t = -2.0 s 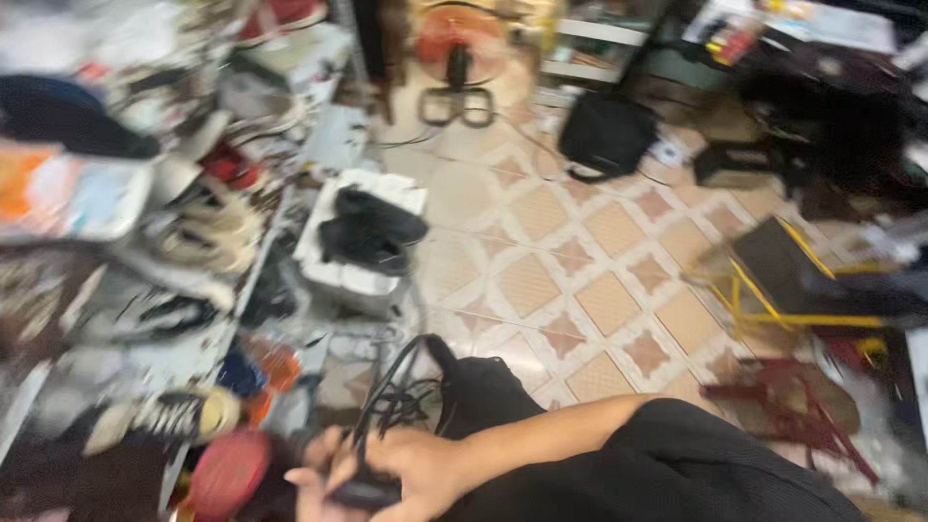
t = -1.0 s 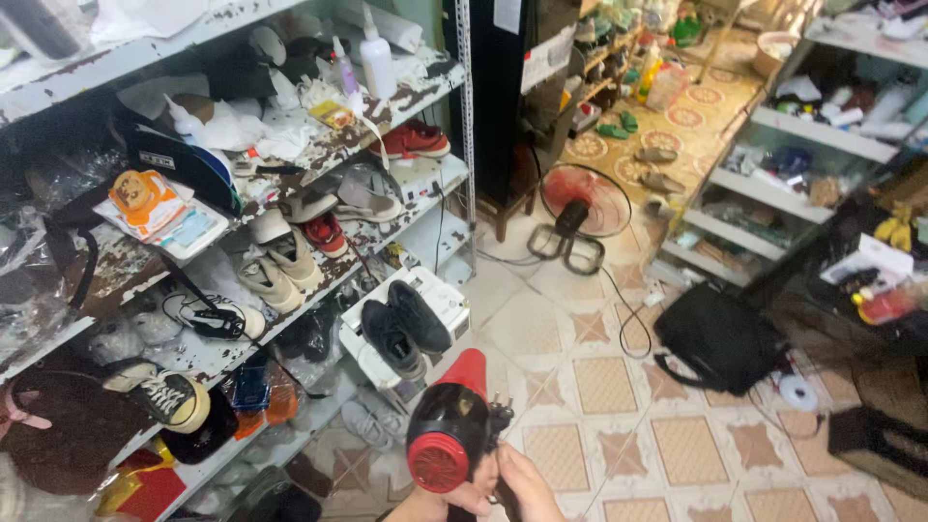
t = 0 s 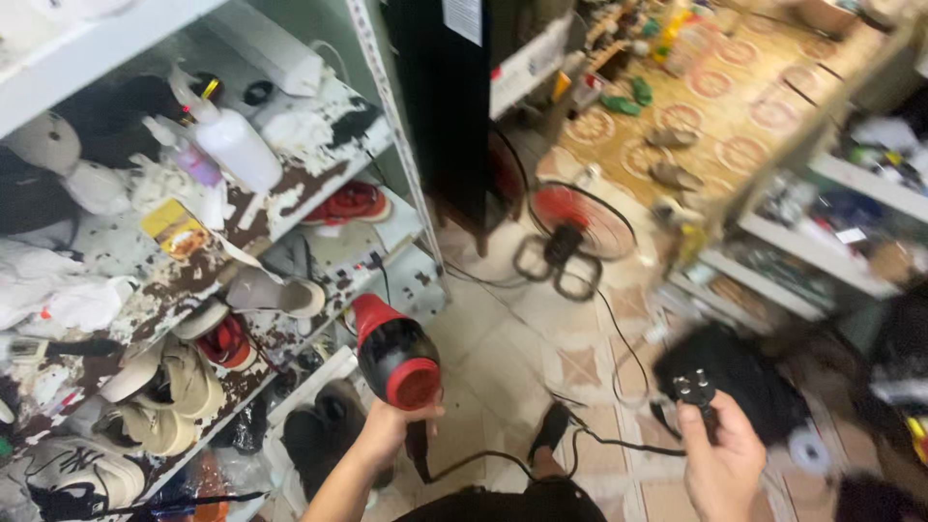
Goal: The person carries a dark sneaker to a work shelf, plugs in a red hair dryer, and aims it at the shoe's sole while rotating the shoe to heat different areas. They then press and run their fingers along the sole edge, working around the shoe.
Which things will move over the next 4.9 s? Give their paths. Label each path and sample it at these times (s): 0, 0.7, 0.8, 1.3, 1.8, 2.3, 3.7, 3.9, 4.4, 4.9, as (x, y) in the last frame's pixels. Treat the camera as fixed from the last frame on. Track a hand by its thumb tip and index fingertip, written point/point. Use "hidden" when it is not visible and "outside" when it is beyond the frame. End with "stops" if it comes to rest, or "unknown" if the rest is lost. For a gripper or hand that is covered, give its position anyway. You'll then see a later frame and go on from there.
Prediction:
red and black hair dryer: (396, 355) (352, 186) (342, 165) (291, 99) (270, 70) (242, 50) (245, 46) stops
left hand: (438, 412)/(434, 396) (380, 236)/(361, 197) (373, 216)/(355, 179) (331, 134)/(320, 114) (294, 109)/(265, 93) (280, 60)/(236, 62) (294, 60)/(272, 76) stops
right hand: (685, 403)/(687, 385) (563, 147)/(566, 133) (544, 135)/(543, 123) (484, 92)/(477, 85) (421, 62)/(419, 73) (337, 62)/(336, 52) (290, 58)/(297, 56) (291, 48)/(283, 39) (320, 62)/(322, 60) (320, 82)/(316, 74)

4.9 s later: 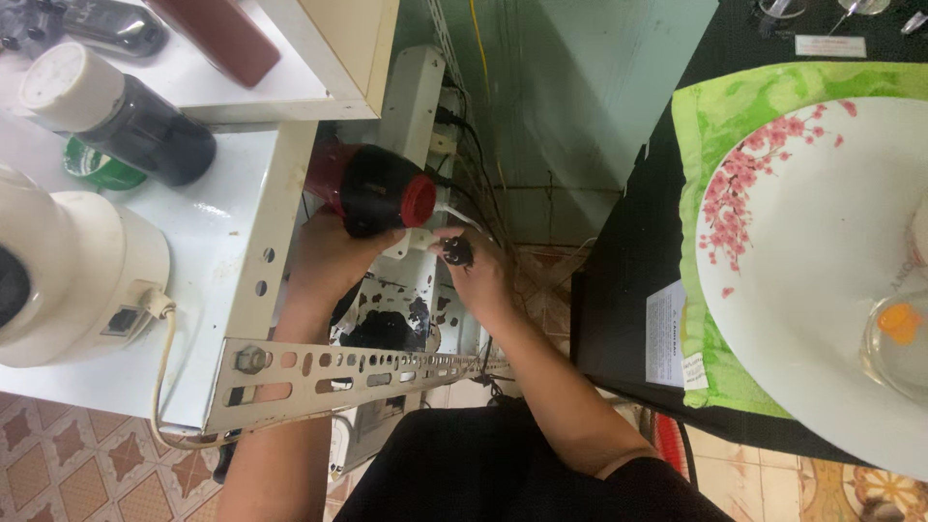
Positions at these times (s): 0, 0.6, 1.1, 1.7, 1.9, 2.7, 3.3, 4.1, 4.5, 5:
red and black hair dryer: (371, 187) (371, 190) (367, 188) (367, 183) (369, 185) (369, 250) (316, 325) (339, 463) (345, 462) (364, 460)
left hand: (400, 236)/(377, 218) (407, 235)/(387, 212) (406, 237)/(381, 221) (408, 234)/(374, 223) (408, 234)/(370, 222) (353, 310)/(343, 269) (322, 360)/(321, 343) (359, 521)/(356, 450) outside (170, 461)/(153, 444)
right hand: (435, 250)/(439, 239) (444, 279)/(457, 261) (429, 256)/(435, 238) (429, 261)/(420, 231) (430, 263)/(418, 231) (436, 267)/(440, 248) (463, 317)/(463, 307) (359, 502)/(352, 472) (354, 502)/(349, 459) (358, 515)/(367, 502)

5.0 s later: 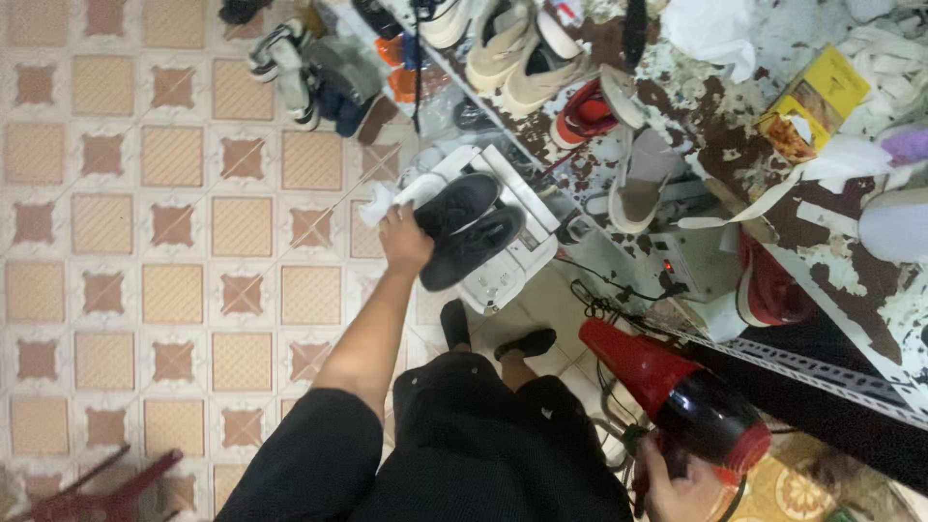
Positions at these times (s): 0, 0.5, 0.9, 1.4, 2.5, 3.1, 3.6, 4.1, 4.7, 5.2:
red and black hair dryer: (679, 396) (673, 430) (669, 419) (715, 403) outside outside outside outside outside outside
dark gray sneaker: (474, 248) (474, 248) (476, 248) (507, 298) (664, 476) (693, 503) (703, 506) (715, 506) (719, 509) (723, 512)
left hand: (426, 219)/(415, 184) (421, 210)/(418, 176) (445, 255)/(440, 268) (472, 276)/(459, 266) (743, 431)/(702, 392) (796, 476)/(746, 425) (813, 480)/(766, 427) (824, 480)/(779, 426) (838, 484)/(775, 435) (840, 480)/(781, 440)
right hand: (647, 438)/(656, 431) (641, 470)/(646, 469) (642, 460)/(649, 459) (689, 450)/(693, 449) outside outside outside outside outside outside

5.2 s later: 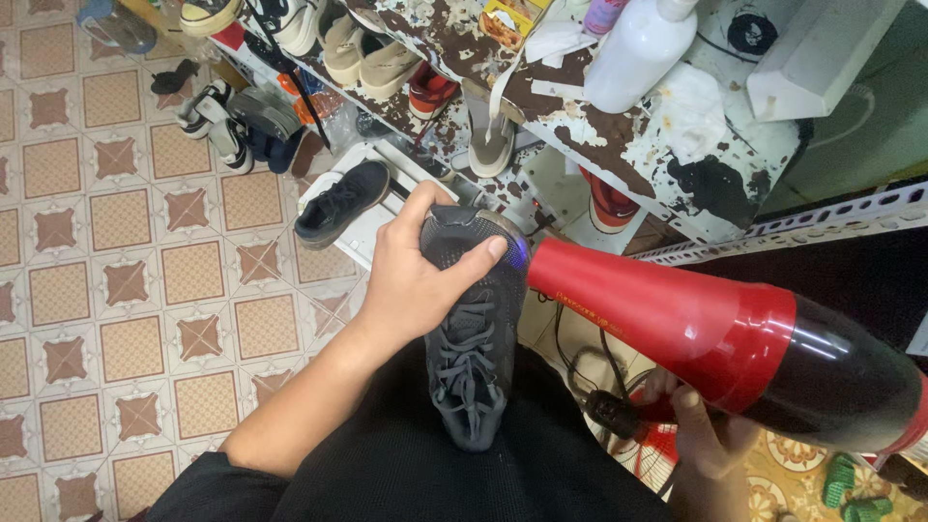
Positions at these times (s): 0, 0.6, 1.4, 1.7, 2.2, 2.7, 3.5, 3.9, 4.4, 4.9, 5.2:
red and black hair dryer: (732, 341) (749, 331) (766, 335) (770, 334) (771, 334) (767, 327) (780, 330) (785, 329) (786, 318) (779, 325) (783, 324)
dark gray sneaker: (474, 325) (474, 332) (479, 343) (477, 349) (473, 353) (467, 353) (476, 358) (476, 361) (479, 352) stops
left hand: (501, 243)/(460, 226) (488, 258)/(465, 234) (500, 269)/(476, 242) (501, 273)/(477, 242) (498, 276)/(473, 244) (489, 278)/(468, 243) (502, 285)/(476, 216) (508, 290)/(468, 222) (513, 278)/(469, 228) stops
right hand: (682, 387)/(686, 372) (695, 385)/(705, 361) (721, 397)/(727, 376) (728, 402)/(749, 351) (725, 394)/(733, 375) (727, 392)/(734, 375) (748, 396)/(760, 366) (746, 398)/(758, 374) (749, 396)/(772, 357) (746, 396)/(760, 355) (749, 400)/(759, 387)

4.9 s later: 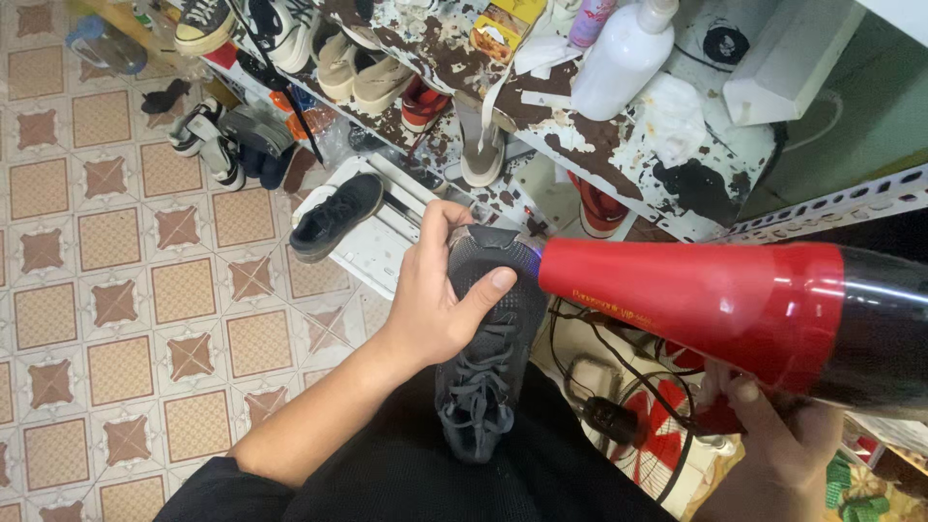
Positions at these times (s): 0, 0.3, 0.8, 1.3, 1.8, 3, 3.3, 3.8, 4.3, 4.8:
red and black hair dryer: (761, 310) (765, 310) (757, 307) (757, 311) (752, 306) (755, 303) (757, 306) (749, 303) (738, 304) (749, 304)
right hand: (735, 379)/(745, 339) (738, 383)/(746, 371) (735, 377)/(746, 350) (735, 381)/(754, 332) (729, 375)/(738, 353) (735, 376)/(743, 353) (732, 376)/(746, 350) (730, 374)/(745, 338) (721, 376)/(738, 335) (725, 376)/(746, 333)

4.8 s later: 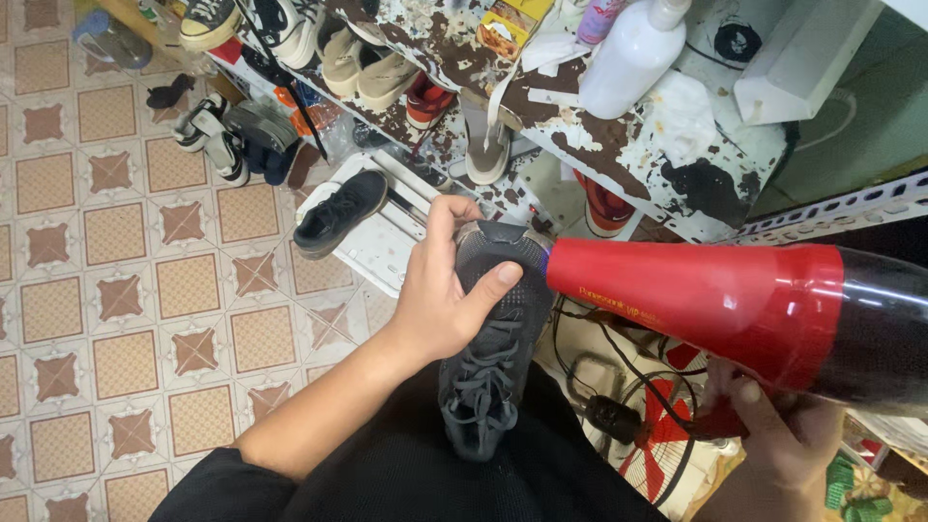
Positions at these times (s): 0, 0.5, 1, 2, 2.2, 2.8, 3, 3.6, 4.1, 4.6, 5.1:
red and black hair dryer: (763, 310) (765, 319) (768, 322) (783, 318) (795, 321) (736, 305) (614, 230) outside outside (462, 41) (629, 227)
dark gray sneaker: (490, 339) (491, 339) (492, 338) (494, 340) (501, 330) (477, 321) (407, 326) (309, 337) (316, 312) (320, 302) (267, 239)
left hand: (517, 266)/(478, 219) (517, 266)/(478, 217) (516, 266)/(479, 218) (516, 271)/(485, 224) (500, 278)/(498, 229) (435, 304)/(474, 253) (355, 290)/(410, 275) (246, 315)/(300, 279) (262, 265)/(313, 268) (267, 248)/(317, 247) (189, 210)/(244, 195)
right hand: (736, 383)/(759, 339) (744, 392)/(765, 348) (741, 392)/(767, 358) (750, 389)/(763, 360) (737, 397)/(756, 371) (677, 364)/(687, 340) (585, 295)/(622, 250) (422, 16)/outside (395, 0)/outside (448, 38)/(473, 5) (667, 319)/(606, 322)

